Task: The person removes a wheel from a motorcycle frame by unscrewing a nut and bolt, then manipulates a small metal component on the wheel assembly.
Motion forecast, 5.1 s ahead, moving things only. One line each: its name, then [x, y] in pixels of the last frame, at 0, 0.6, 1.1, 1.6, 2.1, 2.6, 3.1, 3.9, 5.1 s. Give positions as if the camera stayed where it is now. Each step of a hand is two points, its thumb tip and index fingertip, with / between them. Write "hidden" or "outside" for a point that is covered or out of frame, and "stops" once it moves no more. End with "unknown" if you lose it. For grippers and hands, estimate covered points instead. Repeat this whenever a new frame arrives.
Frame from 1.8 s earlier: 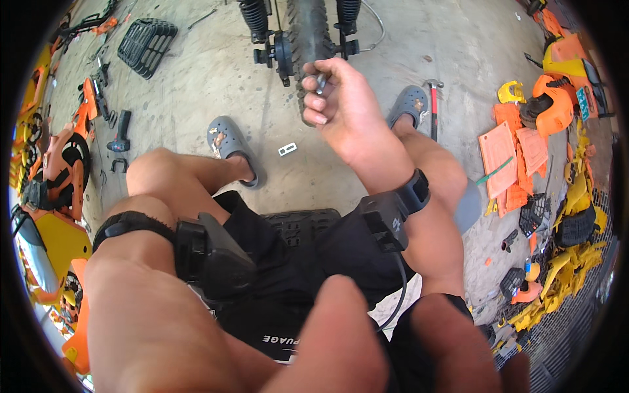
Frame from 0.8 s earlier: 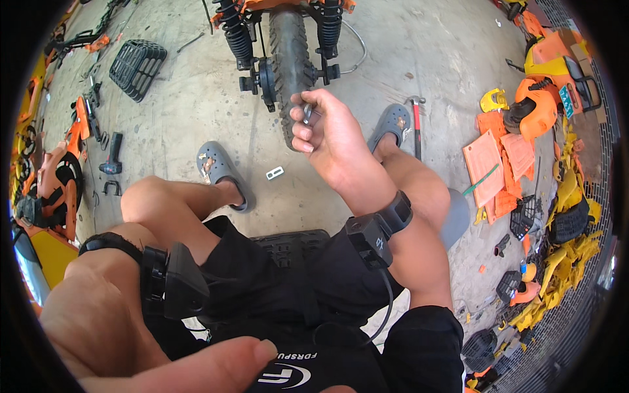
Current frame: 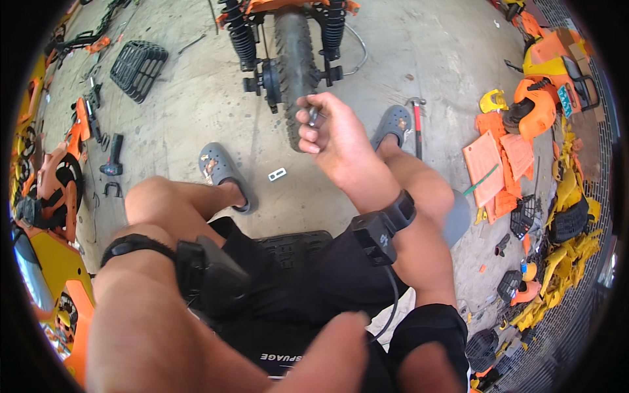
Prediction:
metal socket: [313, 116] [322, 114] [328, 120] [321, 101] [295, 122] [281, 107] [278, 105] [285, 118] [307, 105]
left hand: [289, 389]/[287, 391] outside outside [307, 111]/[327, 84] [296, 142]/[301, 110] [286, 121]/[285, 98] [288, 118]/[285, 95] [282, 136]/[290, 106] [300, 114]/[301, 100]
right hand: [313, 98]/[303, 106] [321, 97]/[311, 104] [324, 100]/[316, 106] [327, 89]/[303, 84] [314, 94]/[287, 94] [301, 99]/[276, 94] [304, 102]/[281, 94] [299, 104]/[276, 104] [321, 104]/[300, 103]

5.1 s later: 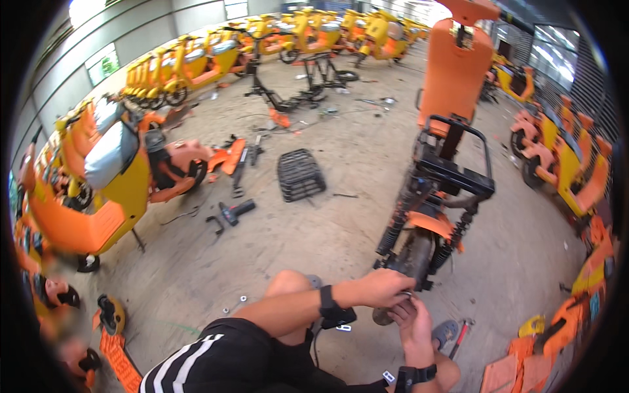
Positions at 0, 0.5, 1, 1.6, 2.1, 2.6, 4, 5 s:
metal socket: [407, 296] [408, 298] [410, 297] [415, 294] [407, 303] [412, 300] [447, 315] [452, 314]
left hand: [403, 299]/[407, 292] [403, 300]/[406, 293] [402, 295]/[400, 290] [410, 295]/[409, 290] [403, 305]/[407, 299] [397, 275]/[394, 274] [337, 332]/[338, 329] [342, 339]/[341, 338]
right hand: [414, 298]/[402, 292] [418, 295]/[408, 295] [420, 292]/[410, 292] [423, 291]/[411, 292] [417, 292]/[408, 297] [421, 290]/[409, 285] [455, 305]/[449, 301] [459, 304]/[453, 299]

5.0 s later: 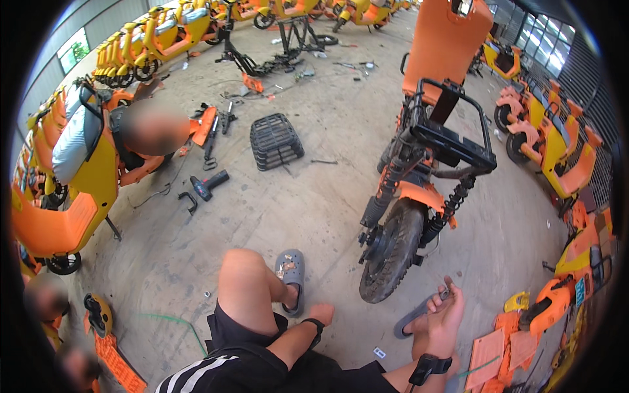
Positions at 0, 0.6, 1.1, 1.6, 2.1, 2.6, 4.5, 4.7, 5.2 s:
metal socket: [444, 294] [432, 293] [422, 286] [413, 287] [406, 283] [405, 281] hidden hidden [396, 275]
small slotted metal plate: hidden hidden hidden [321, 317] [326, 312] [319, 302] stops
left hand: [327, 316]/[326, 314] [331, 321]/[326, 318] [321, 309]/[316, 306] [320, 310]/[319, 306] [324, 298]/[323, 299] [316, 284]/[316, 285] [331, 314]/[328, 309] [320, 308]/[317, 301] [316, 306]/[314, 298]
right hand: [453, 284]/[445, 277] [442, 284]/[435, 278] [429, 279]/[424, 272] [422, 278]/[413, 270] [415, 271]/[403, 264] [414, 269]/[405, 264] [416, 262]/[428, 257] [402, 255]/[403, 247] [399, 263]/[392, 256]

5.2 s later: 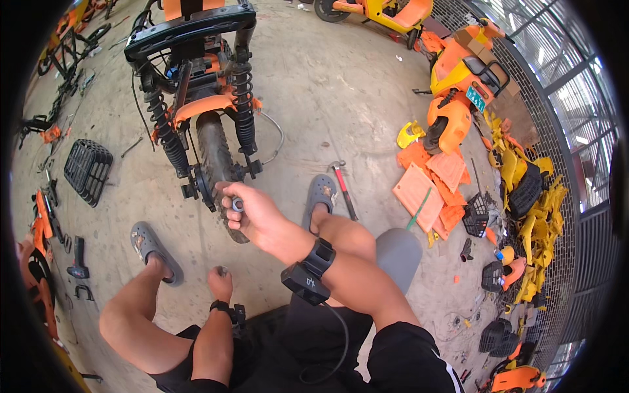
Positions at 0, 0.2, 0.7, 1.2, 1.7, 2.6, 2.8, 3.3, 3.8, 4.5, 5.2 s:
metal socket: [237, 204] [247, 206] [259, 217] [261, 215] [266, 212] [255, 207] [258, 208] [257, 209] [245, 236] [242, 262] [231, 234]
small slotted metal plate: [222, 271] [220, 271] [213, 256] [206, 256] [202, 253] [193, 248] stops
left hand: [228, 274]/[222, 269] [223, 275]/[218, 269] [219, 266]/[212, 258] [219, 265]/[213, 262] [216, 210]/[210, 201] [209, 201]/[217, 197] [212, 202]/[220, 197] [210, 202]/[219, 200] [211, 205]/[215, 209] [225, 218]/[221, 204] [226, 216]/[224, 202]
right hand: [227, 191]/[219, 188] [237, 192]/[229, 189] [250, 203]/[240, 203] [253, 202]/[244, 202] [256, 199]/[250, 200] [250, 198]/[241, 200] [251, 197]/[243, 201] [253, 200]/[242, 204] [236, 223]/[230, 226] [227, 264]/[224, 263] [229, 216]/[234, 210]

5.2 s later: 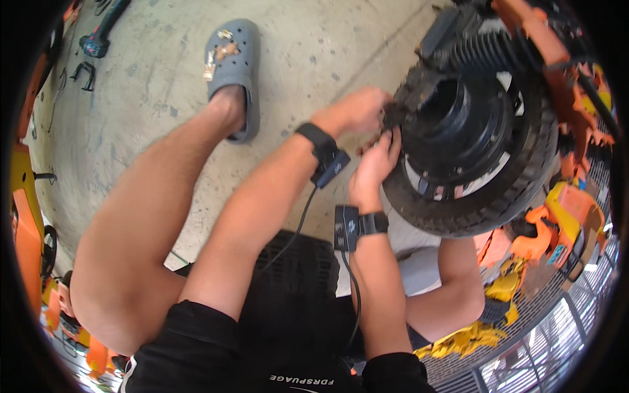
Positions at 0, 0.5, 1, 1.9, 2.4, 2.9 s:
metal socket: [378, 165] [379, 130] stops
left hand: [382, 125]/[391, 107] [390, 95]/[389, 96] [390, 95]/[394, 99] [389, 98]/[392, 99] [398, 91]/[396, 95] [388, 96]/[383, 98]
right hand: [386, 131]/[389, 124] [378, 111]/[381, 113] [378, 112]/[381, 113] [378, 113]/[381, 114] [375, 115]/[378, 114] [377, 113]/[375, 120]

